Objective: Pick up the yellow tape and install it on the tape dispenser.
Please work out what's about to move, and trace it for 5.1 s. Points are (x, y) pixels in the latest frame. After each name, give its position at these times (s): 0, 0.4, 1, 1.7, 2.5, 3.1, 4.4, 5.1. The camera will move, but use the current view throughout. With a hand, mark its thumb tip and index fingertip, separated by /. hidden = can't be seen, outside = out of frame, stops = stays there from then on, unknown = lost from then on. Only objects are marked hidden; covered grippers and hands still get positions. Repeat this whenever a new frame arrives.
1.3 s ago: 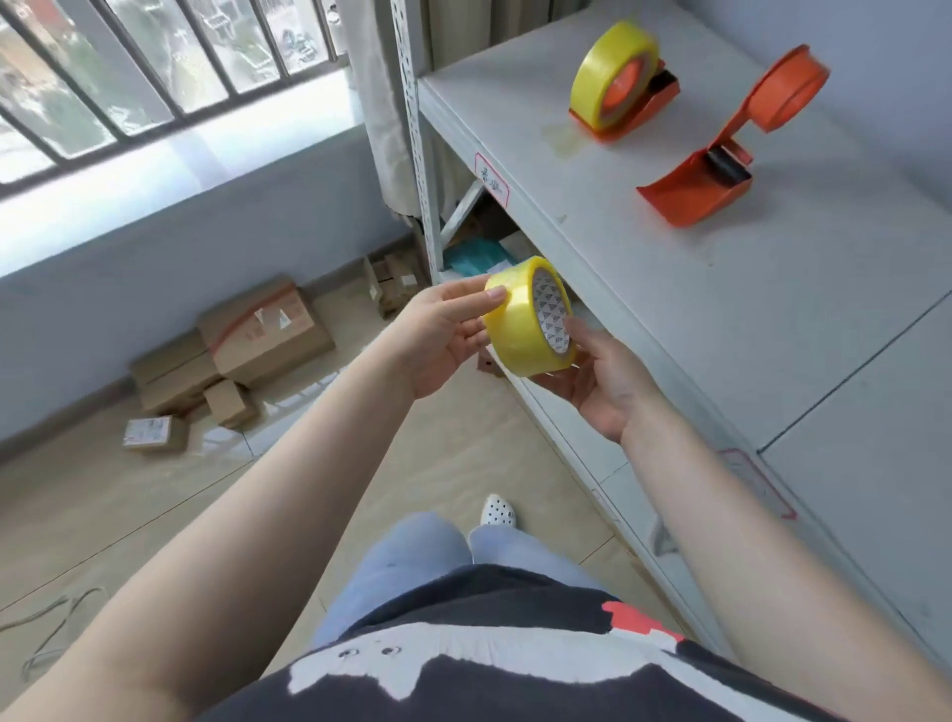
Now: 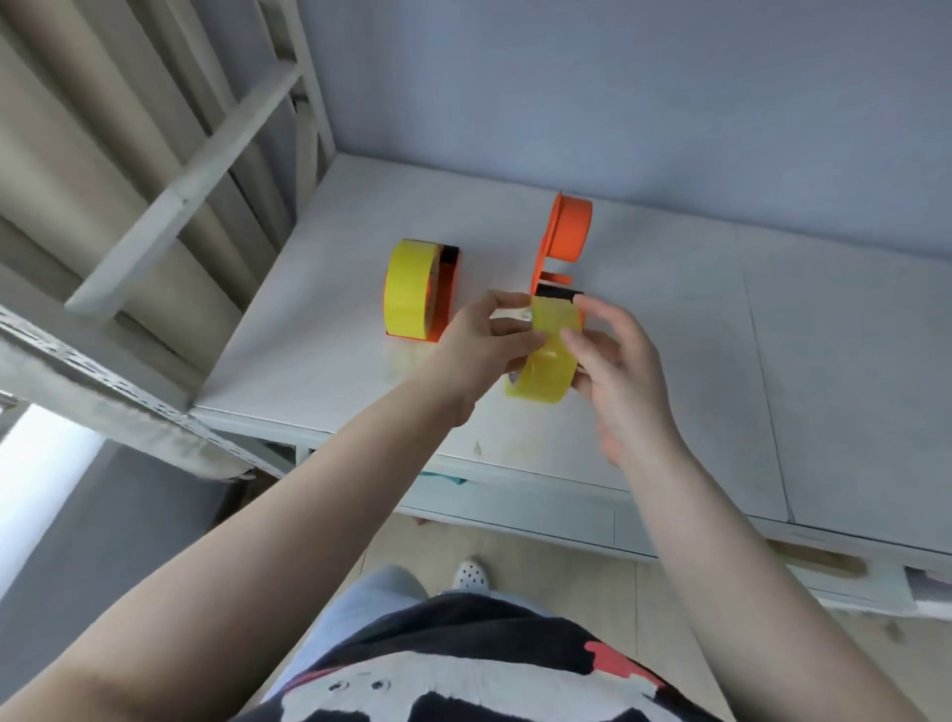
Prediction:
yellow tape roll: (546, 351) (614, 318) (603, 281) (562, 332) (556, 345) (542, 361) (487, 313) (527, 226)
orange tape dispenser: (559, 275) (554, 306) (556, 321) (556, 337) (555, 347) (552, 362) (530, 334) (548, 237)
left hand: (540, 339)/(531, 309) (568, 208)/(538, 209) (561, 277)/(544, 304) (558, 311)/(578, 321) (566, 321)/(571, 332) (561, 349)/(555, 347) (470, 298)/(497, 310) (531, 202)/(546, 210)
right hand: (562, 334)/(571, 304) (637, 286)/(641, 269) (622, 233)/(627, 233) (572, 290)/(571, 289) (567, 294)/(572, 305) (611, 317)/(614, 340) (701, 293)/(700, 296) (544, 350)/(543, 339)

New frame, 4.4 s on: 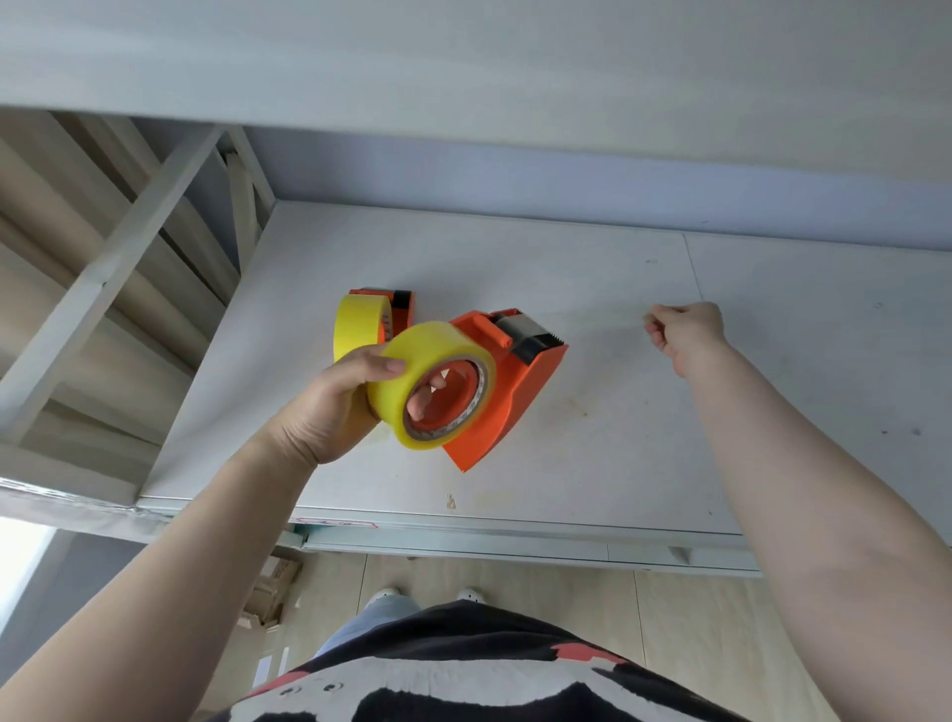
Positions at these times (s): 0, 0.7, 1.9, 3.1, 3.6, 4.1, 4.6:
yellow tape roll: (431, 384) (467, 280) (483, 343) (484, 351) stops
orange tape dispenser: (488, 381) (496, 279) (492, 340) (490, 348) stops
left hand: (410, 376)/(444, 376) (468, 257)/(485, 263) (493, 323)/(503, 332) (484, 323)/(470, 330) (473, 336)/(466, 342) (356, 319)/(313, 293) (357, 331)/(353, 318)
right hand: (655, 312)/(655, 317) (505, 394)/(502, 383) (478, 416)/(475, 420) (518, 391)/(517, 400) (479, 346)/(476, 365) (478, 337)/(484, 359) (478, 344)/(484, 346)

